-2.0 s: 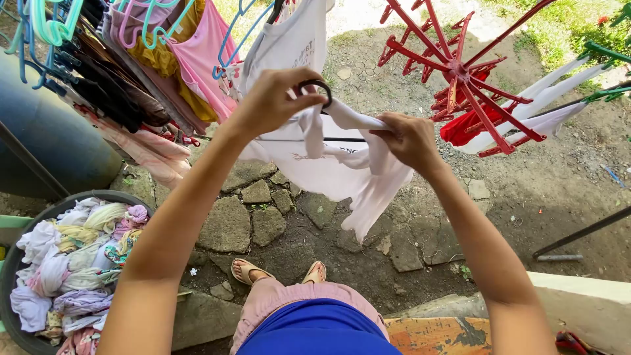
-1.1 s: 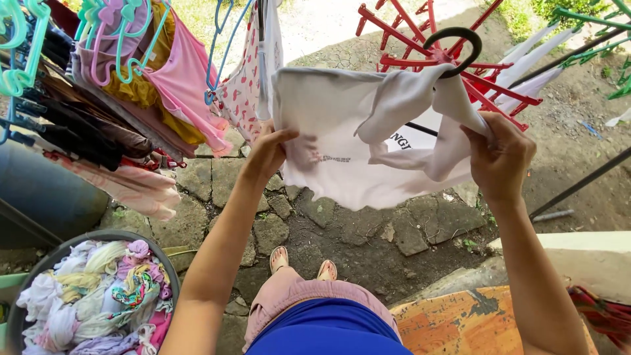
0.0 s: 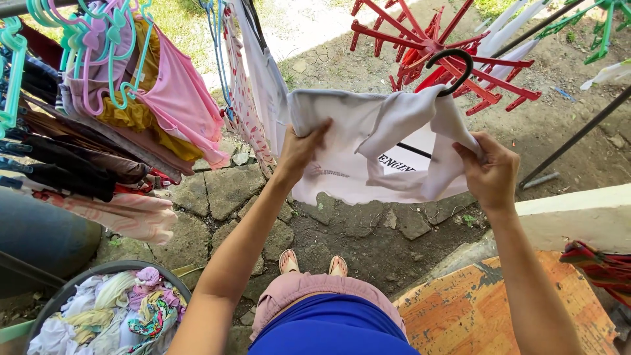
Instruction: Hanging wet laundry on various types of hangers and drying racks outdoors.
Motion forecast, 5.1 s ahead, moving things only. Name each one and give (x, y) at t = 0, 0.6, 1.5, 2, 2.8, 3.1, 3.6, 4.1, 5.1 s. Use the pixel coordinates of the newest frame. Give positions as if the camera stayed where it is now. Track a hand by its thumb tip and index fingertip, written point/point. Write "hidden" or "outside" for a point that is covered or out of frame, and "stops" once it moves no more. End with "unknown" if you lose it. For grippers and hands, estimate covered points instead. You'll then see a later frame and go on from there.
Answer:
white polo shirt with black lettering: (380, 148) (388, 166) (405, 155) (378, 151) (387, 159) (393, 163) (391, 170) (395, 173) (370, 144)
black plastic hanger: (432, 104) (434, 114) (421, 110) (418, 87) (410, 117) (415, 117) (414, 127) (409, 127) (404, 87)
left hand: (330, 128)/(326, 139) (334, 133)/(334, 132) (386, 126)/(373, 101) (416, 70)/(394, 14) (348, 126)/(356, 116) (339, 126)/(355, 132) (338, 133)/(358, 138) (365, 146)/(368, 99) (427, 50)/(431, 55)
right hand: (456, 141)/(461, 140) (461, 152)/(464, 148) (462, 147)/(467, 143) (449, 133)/(452, 135) (443, 154)/(453, 153) (450, 156)/(458, 154) (453, 165)/(459, 163) (445, 165)/(450, 161) (483, 127)/(458, 121)

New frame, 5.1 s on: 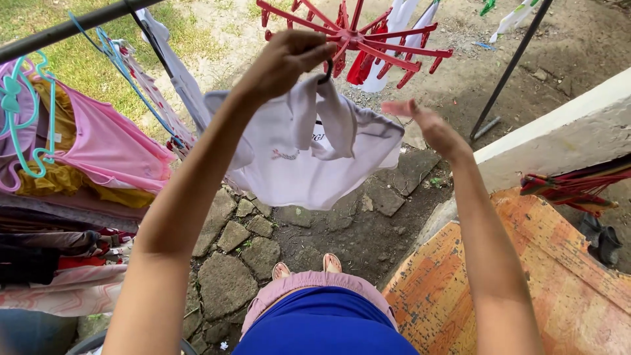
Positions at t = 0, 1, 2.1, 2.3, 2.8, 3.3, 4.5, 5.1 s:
white polo shirt with black lettering: (311, 148) (319, 150) (337, 188) (342, 189) (334, 192) (311, 173) (277, 101) (212, 89)
black plastic hanger: (323, 87) (352, 102) (352, 153) (358, 146) (337, 151) (339, 119) (250, 51) (206, 44)
left hand: (331, 49)/(338, 51) (367, 75)/(357, 91) (365, 127)/(355, 117) (353, 166)/(334, 132) (305, 118)/(308, 118) (253, 116)/(246, 93) (171, 90)/(166, 79) (168, 115)/(152, 105)
right hand: (406, 104)/(386, 104) (375, 122)/(375, 121) (353, 145)/(344, 144) (360, 130)/(351, 126) (336, 138)/(338, 148) (346, 91)/(335, 100) outside/(233, 27) outside/(190, 5)

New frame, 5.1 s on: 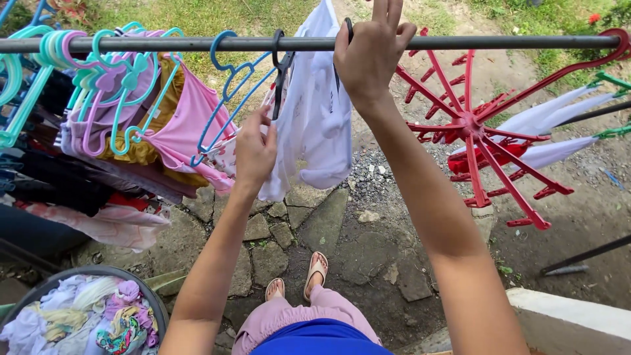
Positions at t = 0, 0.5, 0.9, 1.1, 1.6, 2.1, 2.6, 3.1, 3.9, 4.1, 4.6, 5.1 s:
white polo shirt with black lettering: (323, 113) (291, 147) stops
black plastic hanger: (341, 64) (329, 54) stops
light grey patterned shorts: (84, 316) (84, 316) (84, 316) (84, 316) (84, 316) (84, 316) outside outside (97, 326) (155, 315) (202, 288) (180, 302)
left hand: (272, 125)/(264, 106) (272, 115)/(255, 90) (111, 188)/(96, 174) (37, 301)/(32, 294) outside (155, 337)/outside outside outside outside/(1, 308) (140, 302)/(151, 283) (201, 284)/(185, 277) (127, 284)/(138, 282)
right hand: (345, 24)/(353, 39) (325, 63)/(345, 55) (173, 163)/(157, 140) (90, 241)/(62, 228) outside outside (103, 344)/(101, 337) outside/(10, 345) (173, 289)/(170, 267) (186, 309)/(162, 261) (224, 258)/(210, 234) (243, 275)/(253, 235)

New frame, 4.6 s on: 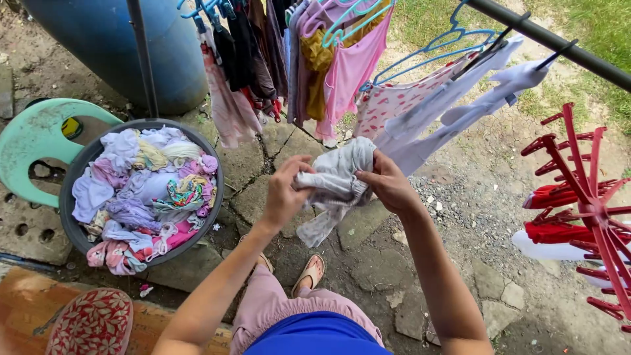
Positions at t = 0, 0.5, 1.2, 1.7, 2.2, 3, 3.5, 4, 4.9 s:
light grey patterned shorts: (335, 182) (316, 184) (271, 145) (233, 133) (159, 98) (131, 85) (133, 89) (151, 116) (221, 144)
dark green plastic hanger: hidden hidden hidden hidden hidden outside outside outside (295, 110)
left hand: (317, 182)/(310, 168) (283, 140)/(285, 145) (188, 114)/(194, 112) (206, 120)/(210, 84) (200, 115)/(202, 83) (171, 111)/(175, 86) (173, 113)/(178, 85) (173, 116)/(180, 85) (252, 112)/(262, 85)
right hand: (356, 174)/(351, 148) (354, 198)/(372, 174) (375, 113)/(368, 102) (295, 123)/(289, 130) outside outside outside outside (356, 137)/(352, 129)

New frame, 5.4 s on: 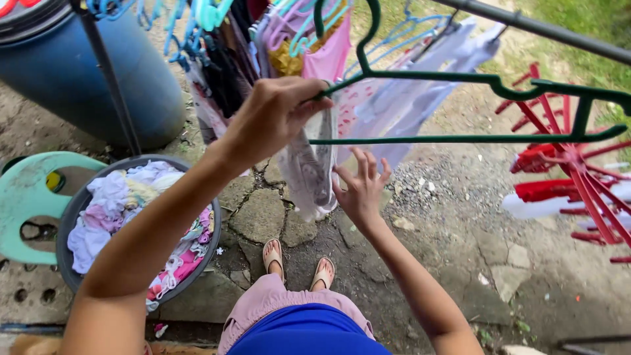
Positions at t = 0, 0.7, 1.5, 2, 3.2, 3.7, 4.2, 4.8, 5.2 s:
light grey patterned shorts: (311, 163) (389, 171) (484, 210) (509, 228) (480, 115) (472, 137) stops
dark green plastic hanger: (434, 99) (478, 110) (502, 173) (559, 177) (519, 67) (511, 72) stops
left hand: (329, 103)/(326, 98) (384, 107)/(392, 99) (453, 151)/(458, 145) (443, 101)/(457, 77) (388, 95)/(392, 75) (203, 136)/(195, 120) (111, 274)/(108, 271) (201, 250)/(196, 238) (194, 254)/(193, 251)
right hand: (331, 179)/(336, 171) (419, 179)/(414, 168) (555, 225)/(560, 191) (581, 246)/(573, 247) (498, 117)/(500, 113) (345, 118)/(363, 85) (184, 215)/(162, 191) (160, 216)/(143, 195) (173, 210)/(161, 189)

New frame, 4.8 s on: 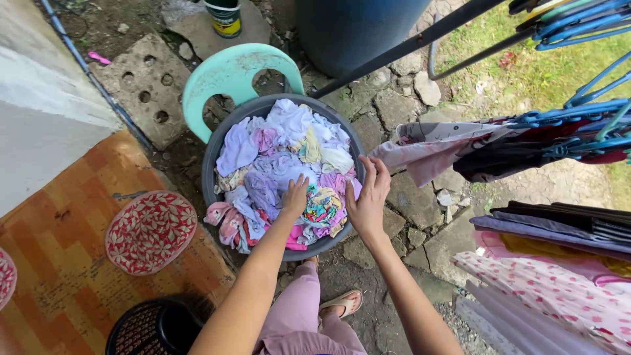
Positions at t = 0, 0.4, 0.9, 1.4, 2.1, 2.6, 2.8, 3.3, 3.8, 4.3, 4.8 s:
small white printed shirt: (291, 173) (290, 169) (298, 168) (416, 259) outside (509, 331) (508, 337) outside outside (502, 316) outside
left hand: (302, 191)/(307, 177) (292, 185)/(293, 180) (289, 162)/(290, 144) (413, 210)/(417, 206) (526, 342)/(532, 318) (475, 181)/(465, 187) (573, 255)/(568, 244) outside outside (582, 223)/(588, 211) (496, 348)/(541, 263)
right hand: (349, 183)/(364, 158) (358, 184)/(373, 161) (363, 201)/(382, 177) (431, 259)/(444, 214) outside/(590, 353) outside outside/(552, 347) (541, 343)/(540, 326) (465, 350)/(488, 339) (505, 319)/(532, 298) (543, 315)/(613, 302)

